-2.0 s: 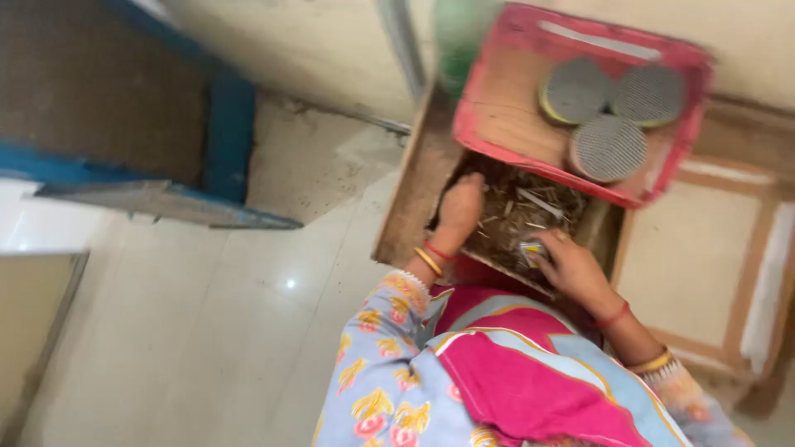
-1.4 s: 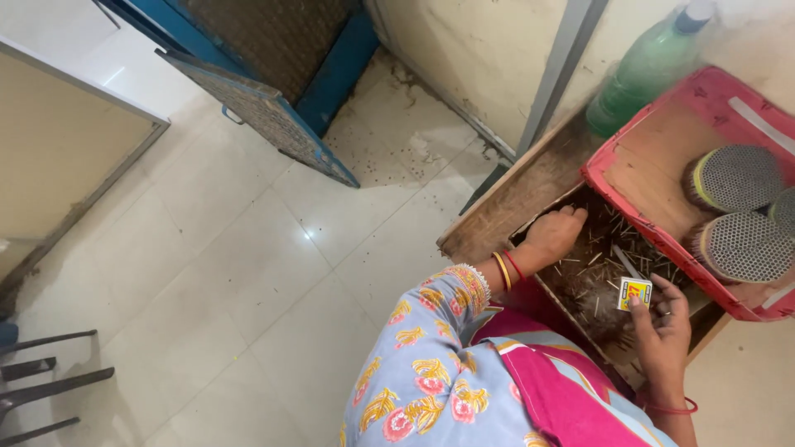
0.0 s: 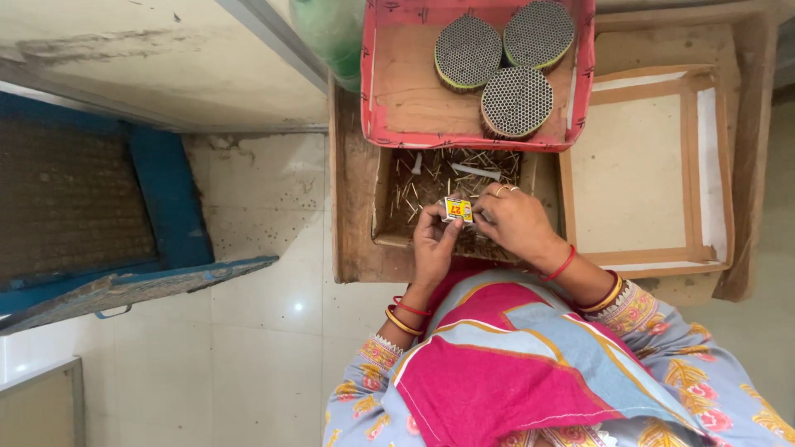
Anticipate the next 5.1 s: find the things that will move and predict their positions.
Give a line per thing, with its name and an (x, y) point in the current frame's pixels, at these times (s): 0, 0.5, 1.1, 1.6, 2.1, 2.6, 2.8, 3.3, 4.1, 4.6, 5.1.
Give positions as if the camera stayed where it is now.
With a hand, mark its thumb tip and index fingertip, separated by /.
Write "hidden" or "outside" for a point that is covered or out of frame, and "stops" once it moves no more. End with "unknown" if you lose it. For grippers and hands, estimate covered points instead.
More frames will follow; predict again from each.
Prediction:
yellow matchbox: (457, 210) (481, 219) (465, 226) (462, 237) (458, 259) (456, 242) (454, 242) (434, 248) (441, 230) (426, 240) (462, 243)
wooden matchstick: hidden (476, 196) (460, 206) (440, 220) (437, 248) (438, 222) (435, 222) (420, 229) (380, 232) (384, 231) (355, 216)
short white candle stub: (417, 163) (417, 163) (442, 192) (446, 204) (431, 247) (363, 208) (368, 210) (352, 217) stops
left hand: (459, 221)/(451, 215) (470, 210)/(474, 187) (447, 203)/(442, 186) (447, 222)/(435, 187) (428, 246)/(429, 236) (368, 208)/(365, 198) (373, 211)/(364, 197) (408, 245)/(414, 229) (375, 240)/(370, 236) (382, 243)/(378, 235) (355, 220)/(347, 221)
right hand: (477, 221)/(480, 211) (486, 198)/(486, 195) (460, 209)/(459, 211) (453, 220)/(454, 218) (450, 247)/(447, 247) (450, 224)/(448, 225) (449, 223)/(446, 222) (429, 227)/(428, 220) (449, 200)/(444, 186) (435, 205)/(424, 196) (474, 186)/(468, 165)

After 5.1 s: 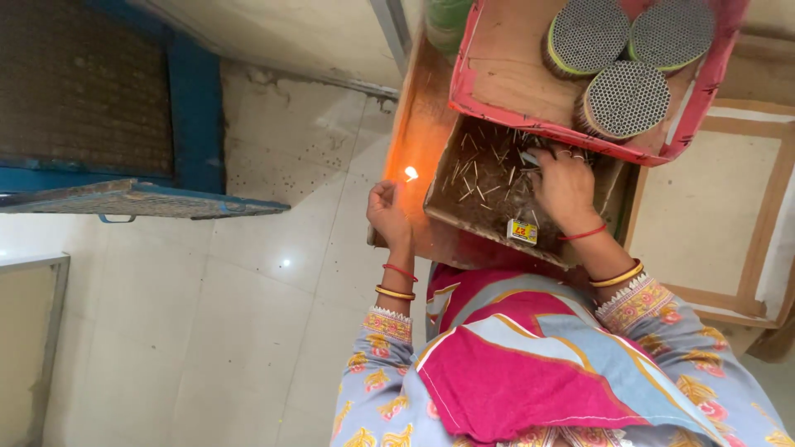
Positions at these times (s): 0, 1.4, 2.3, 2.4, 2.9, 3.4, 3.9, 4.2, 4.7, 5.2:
long white candle: (532, 158) (492, 192) (461, 196) (460, 195) (398, 181) (400, 181) (409, 182) (420, 181) (558, 156) (646, 141)
left hand: (400, 183)/(392, 182) (399, 181)/(392, 182) (436, 220)/(428, 193) (444, 220)/(442, 204) (391, 197)/(387, 188) (388, 198)/(386, 188) (394, 192)/(389, 185) (401, 192)/(398, 184) (525, 176)/(532, 161) (604, 171)/(603, 164)
right hand: (533, 176)/(533, 152) (493, 200)/(494, 186) (474, 191)/(470, 185) (468, 195)/(461, 185) (502, 196)/(493, 182) (520, 203)/(513, 187) (675, 251)/(694, 240) (573, 217)/(569, 200) (646, 154)/(681, 121) (621, 165)/(617, 150)

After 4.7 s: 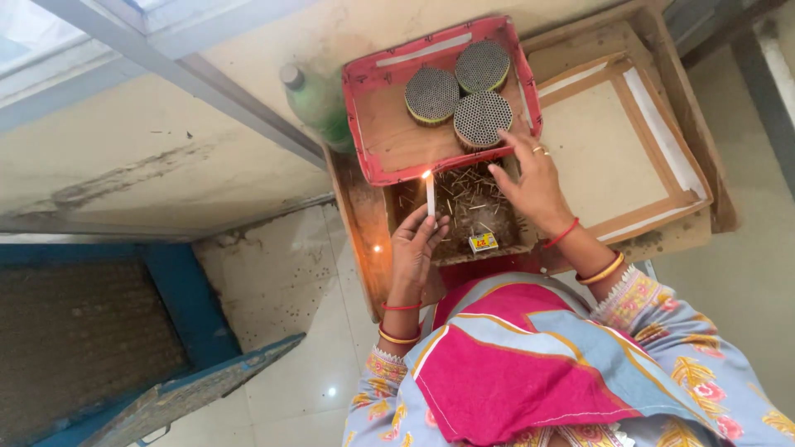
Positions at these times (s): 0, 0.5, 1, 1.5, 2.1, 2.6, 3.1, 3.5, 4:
long white candle: (431, 199) (475, 168) (490, 109) (492, 177) (496, 216) (516, 192) (515, 187) (510, 193) (502, 201)
round bundle of bidis with yellow band: (482, 120) (482, 120) (464, 127) (426, 174) (426, 206) (445, 209) (447, 216) stops
left hand: (430, 220)/(430, 205) (482, 188)/(480, 183) (478, 153)/(438, 115) (387, 171)/(427, 153) (421, 201)/(425, 185) (458, 218)/(429, 183) (460, 224)/(427, 188) (455, 228)/(417, 193) (457, 227)/(421, 190)
right hand: (492, 166)/(498, 134) (488, 179)/(481, 169) (497, 115)/(490, 113) (505, 186)/(493, 181) (506, 221)/(503, 202) (526, 202)/(526, 174) (526, 195)/(526, 163) (522, 198)/(520, 160) (512, 204)/(508, 162)

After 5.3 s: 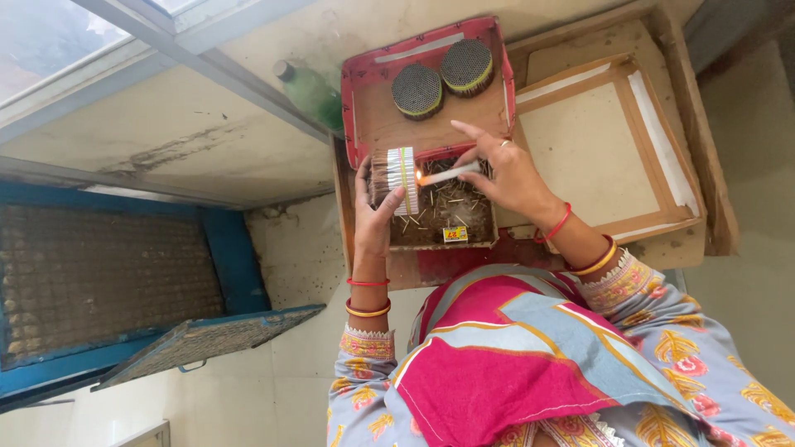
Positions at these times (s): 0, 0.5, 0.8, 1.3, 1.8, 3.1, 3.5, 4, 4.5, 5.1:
long white candle: (451, 174) (446, 158) (444, 188) (443, 177) (447, 185) (436, 188) (436, 146) (434, 160) (430, 175) (432, 186)
round bundle of bidis with yellow band: (395, 181) (392, 183) (382, 181) (381, 180) (382, 181) (379, 182) (374, 185) (374, 184) (367, 186) (364, 184)
left hand: (402, 189)/(373, 155) (399, 190)/(372, 155) (392, 188)/(364, 154) (391, 187)/(365, 153) (391, 189)/(364, 156) (384, 190)/(358, 154) (385, 192)/(358, 154) (382, 192)/(355, 157) (378, 192)/(354, 158) (375, 193)/(348, 157)
right hand: (463, 175)/(460, 116) (457, 163)/(455, 107) (457, 192)/(442, 135) (456, 183)/(444, 126) (460, 186)/(446, 128) (447, 193)/(428, 139) (446, 152)/(444, 94) (444, 166)/(435, 111) (442, 180)/(426, 123) (443, 188)/(422, 133)

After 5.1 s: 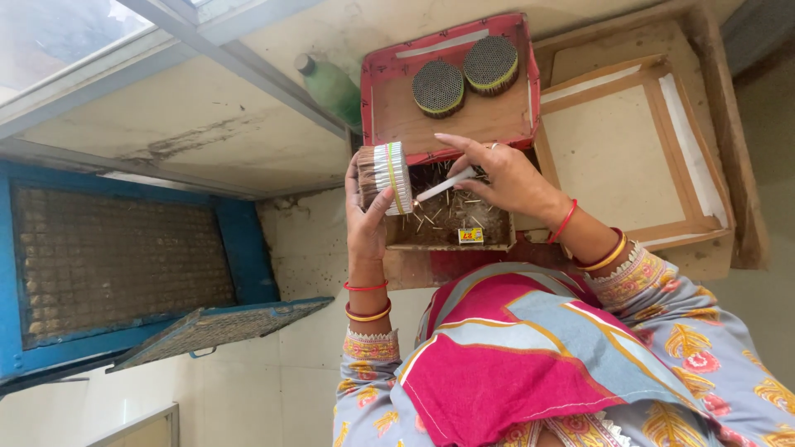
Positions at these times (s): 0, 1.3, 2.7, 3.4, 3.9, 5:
long white candle: (446, 185) (439, 146) (621, 115) (497, 102) (450, 171) (455, 178)
round bundle of bidis with yellow band: (384, 179) (382, 183) (596, 145) stops
round bundle of bidis with yellow band: (439, 88) (439, 88) (439, 88) (436, 102) (409, 185) (404, 177)
left hand: (389, 189)/(362, 153) (390, 191)/(362, 150) (569, 135)/(583, 141) (459, 137)/(410, 94) (387, 216)/(415, 181) (408, 193)/(393, 168)
right hand: (457, 187)/(439, 131) (449, 152)/(446, 94) (638, 133)/(650, 105) (515, 114)/(513, 91) (468, 176)/(463, 155) (471, 174)/(465, 145)

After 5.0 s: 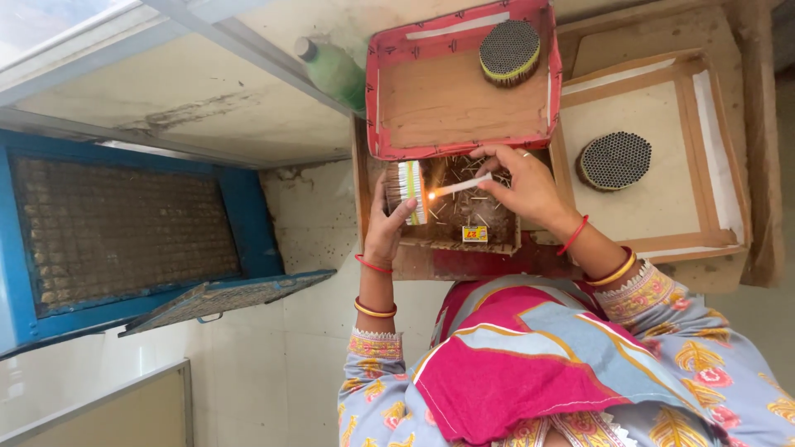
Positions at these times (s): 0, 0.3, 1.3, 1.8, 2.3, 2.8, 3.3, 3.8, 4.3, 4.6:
long white candle: (462, 186) (452, 179) (446, 175) (447, 182) (444, 163) (447, 191) (444, 185) (442, 172) (443, 167) (443, 158)
round bundle of bidis with yellow band: (406, 192) (402, 191) (393, 185) stops
left hand: (412, 200)/(397, 169) (403, 195)/(398, 166) (399, 194)/(378, 158) (395, 195)/(373, 160) (398, 198)/(376, 161) (396, 196)/(371, 158) stops
right hand: (479, 184)/(475, 152) (473, 177)/(471, 142) (465, 177)/(460, 142) (466, 184)/(460, 148) (466, 167)/(459, 131) (465, 190)/(453, 159) (464, 183)/(454, 152) (460, 173)/(454, 141) (462, 167)/(459, 134) (462, 159)/(458, 129)

